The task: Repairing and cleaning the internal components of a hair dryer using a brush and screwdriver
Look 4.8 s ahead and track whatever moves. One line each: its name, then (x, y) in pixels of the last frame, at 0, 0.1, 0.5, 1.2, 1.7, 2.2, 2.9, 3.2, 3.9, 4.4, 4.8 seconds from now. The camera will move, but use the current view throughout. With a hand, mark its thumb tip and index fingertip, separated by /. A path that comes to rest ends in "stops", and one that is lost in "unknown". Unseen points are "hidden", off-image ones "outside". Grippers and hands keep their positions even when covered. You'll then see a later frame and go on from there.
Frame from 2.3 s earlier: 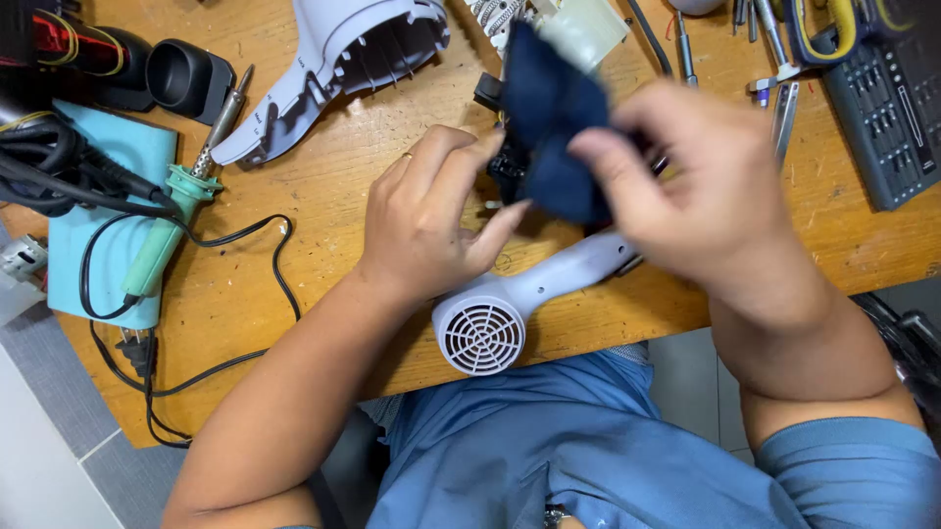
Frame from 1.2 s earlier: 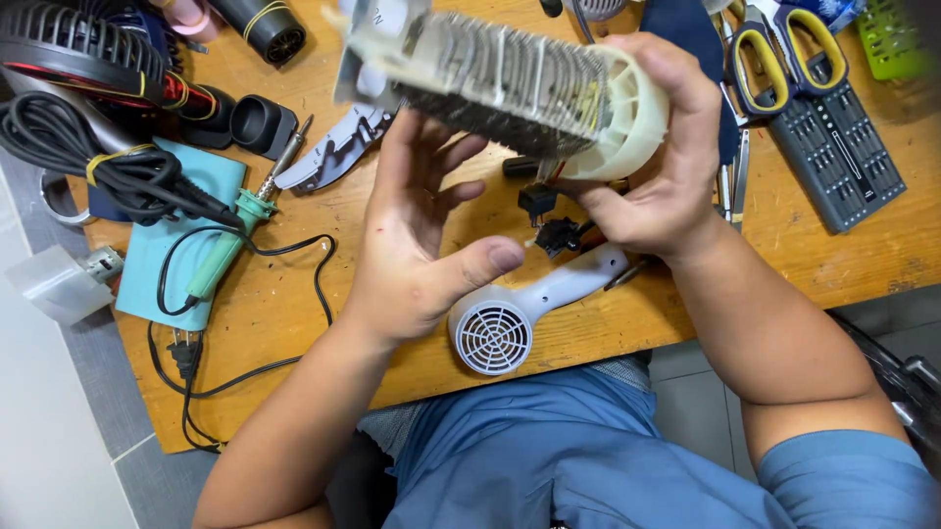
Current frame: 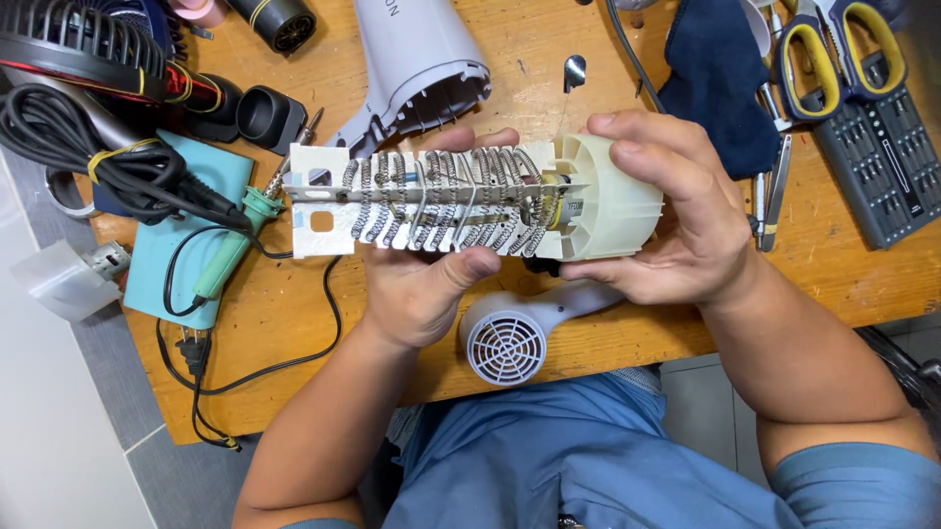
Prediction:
hair dryer heating coil and fan assembly: (478, 198) (477, 198) (478, 199) (491, 189) (510, 174) (495, 181) (530, 136) (498, 115) (672, 183) stops
left hand: (494, 254)/(464, 153) (493, 253)/(463, 153) (496, 253)/(467, 151) (493, 242)/(460, 163) (523, 252)/(472, 175) (564, 252)/(556, 207) (541, 243)/(490, 149) (512, 212)/(426, 119) (571, 276)/(509, 195) (574, 279)/(514, 188) (572, 282)/(514, 187)
right hand: (565, 276)/(625, 148) (565, 275)/(624, 150) (565, 278)/(623, 149) (607, 264)/(634, 123) (669, 165)/(604, 86) (643, 153)/(581, 109) (706, 211)/(587, 137) (607, 227)/(608, 116) (627, 251)/(656, 126) (627, 259)/(647, 130) (633, 256)/(649, 127)

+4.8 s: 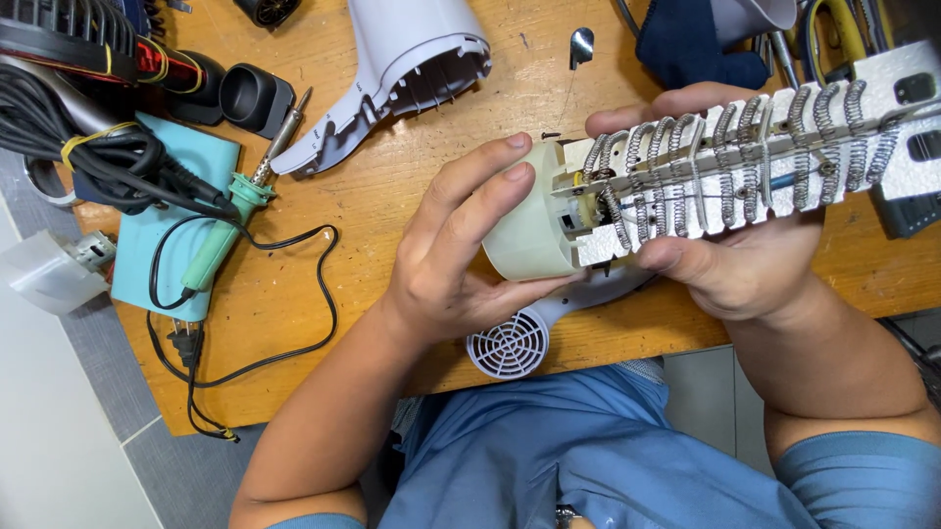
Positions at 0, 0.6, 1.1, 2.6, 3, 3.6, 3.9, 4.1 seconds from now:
hair dryer heating coil and fan assembly: (698, 172) (697, 171) (695, 169) (583, 148) (555, 146) (560, 150) (560, 157) (556, 160)
left hand: (580, 275)/(518, 173) (578, 274)/(517, 176) (585, 282)/(516, 180) (552, 259)/(518, 146) (543, 238)/(500, 140) (524, 220)/(501, 127) (527, 229)/(499, 134) (535, 244)/(496, 135)
right hand: (648, 250)/(669, 106) (652, 257)/(670, 104) (655, 249)/(658, 104) (716, 90)/(584, 134) (586, 270)/(641, 123) (575, 239)/(640, 166) (581, 245)/(645, 174) (586, 238)/(625, 165)

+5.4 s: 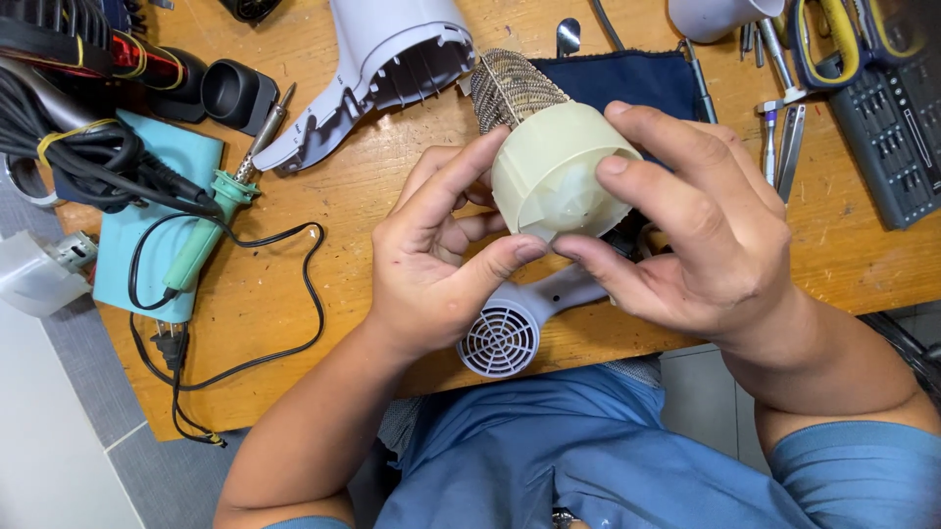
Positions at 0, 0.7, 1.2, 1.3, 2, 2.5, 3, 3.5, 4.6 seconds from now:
hair dryer heating coil and fan assembly: (550, 147) (547, 148) (528, 138) (525, 135) (524, 132) (523, 130) (532, 152) (561, 113) (518, 98)
lavender hair dryer barrel housing: (388, 49) (388, 49) (354, 52) (347, 52) stops
left hand: (535, 247)/(496, 139) (548, 255)/(513, 149) (543, 237)/(508, 142) (539, 229)/(500, 135) (540, 228)/(500, 138) (537, 224)/(497, 138) (486, 216)/(465, 122) (472, 198)/(470, 121) (415, 155)/(494, 143)
right hand: (557, 238)/(616, 167) (547, 253)/(621, 179) (563, 230)/(617, 168) (579, 200)/(613, 155) (559, 210)/(608, 157) (558, 205)/(606, 176) (601, 222)/(647, 120) (545, 247)/(602, 161) (536, 308)/(572, 110)

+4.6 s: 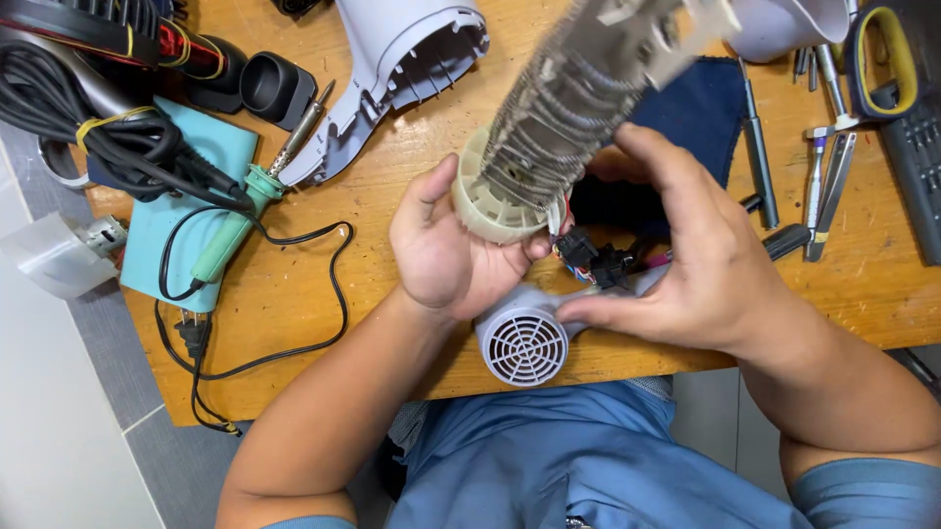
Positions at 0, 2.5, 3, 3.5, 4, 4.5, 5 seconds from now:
hair dryer heating coil and fan assembly: (566, 110) (734, 134) (742, 139) (745, 163) (721, 244) (685, 247) (690, 230)
right hand: (570, 326)/(625, 129) (719, 182)/(714, 68) (734, 191)/(725, 68) (729, 229)/(730, 82) (639, 310)/(735, 170) (612, 269)/(681, 167) (599, 274)/(701, 154)

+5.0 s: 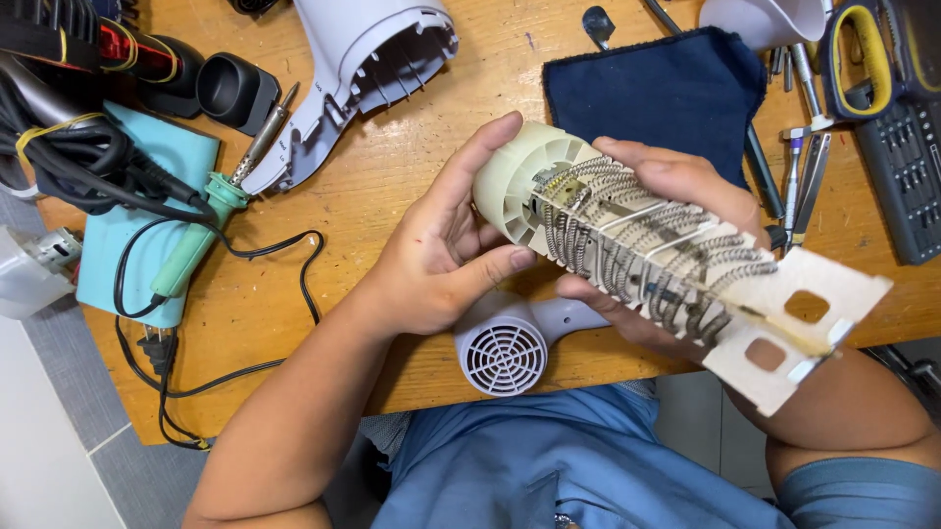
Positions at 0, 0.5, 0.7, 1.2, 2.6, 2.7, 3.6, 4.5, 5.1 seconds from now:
hair dryer heating coil and fan assembly: (647, 250) (656, 228) (658, 226) (662, 203) (670, 155) (669, 155) (687, 224) (673, 237) (658, 209)
left hand: (529, 254)/(510, 126) (528, 259)/(505, 130) (530, 261)/(504, 131) (536, 292)/(493, 160) (535, 271)/(502, 172) (538, 276)/(499, 175) (567, 358)/(480, 218) (534, 344)/(472, 214) (513, 307)/(470, 178)
right hand: (559, 293)/(653, 175) (585, 285)/(661, 152) (589, 286)/(666, 149) (627, 279)/(663, 132) (653, 203)/(646, 135) (658, 208)/(646, 129) (676, 302)/(664, 157) (649, 325)/(665, 184) (635, 302)/(653, 147)

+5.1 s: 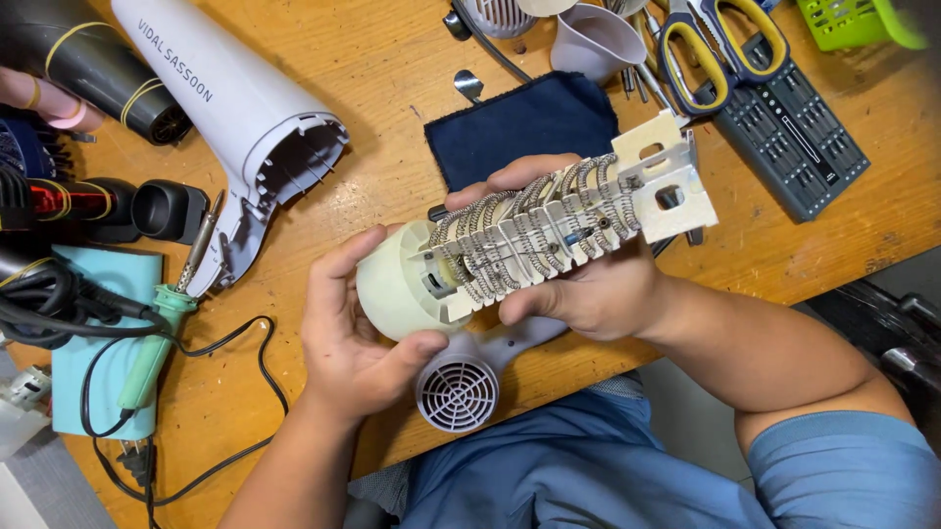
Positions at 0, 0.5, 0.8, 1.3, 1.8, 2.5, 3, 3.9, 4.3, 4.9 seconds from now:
hair dryer heating coil and fan assembly: (529, 232) (524, 243) (518, 240) (521, 271) (527, 310) (529, 287) (522, 266) (526, 242) stops
left hand: (435, 344)/(375, 240) (429, 328)/(374, 227) (440, 313)/(354, 277) (429, 301)/(367, 231) (437, 303)/(413, 228) (434, 303)/(407, 224) (455, 325)/(404, 225) (464, 338)/(400, 225) stops
right hand: (516, 319)/(504, 185) (498, 314)/(511, 178) (531, 295)/(521, 185) (514, 326)/(520, 231) (477, 362)/(489, 274) (533, 347)/(518, 254) (548, 320)/(545, 216) (542, 282)/(548, 185) (536, 289)/(541, 190) (524, 290)/(530, 190)

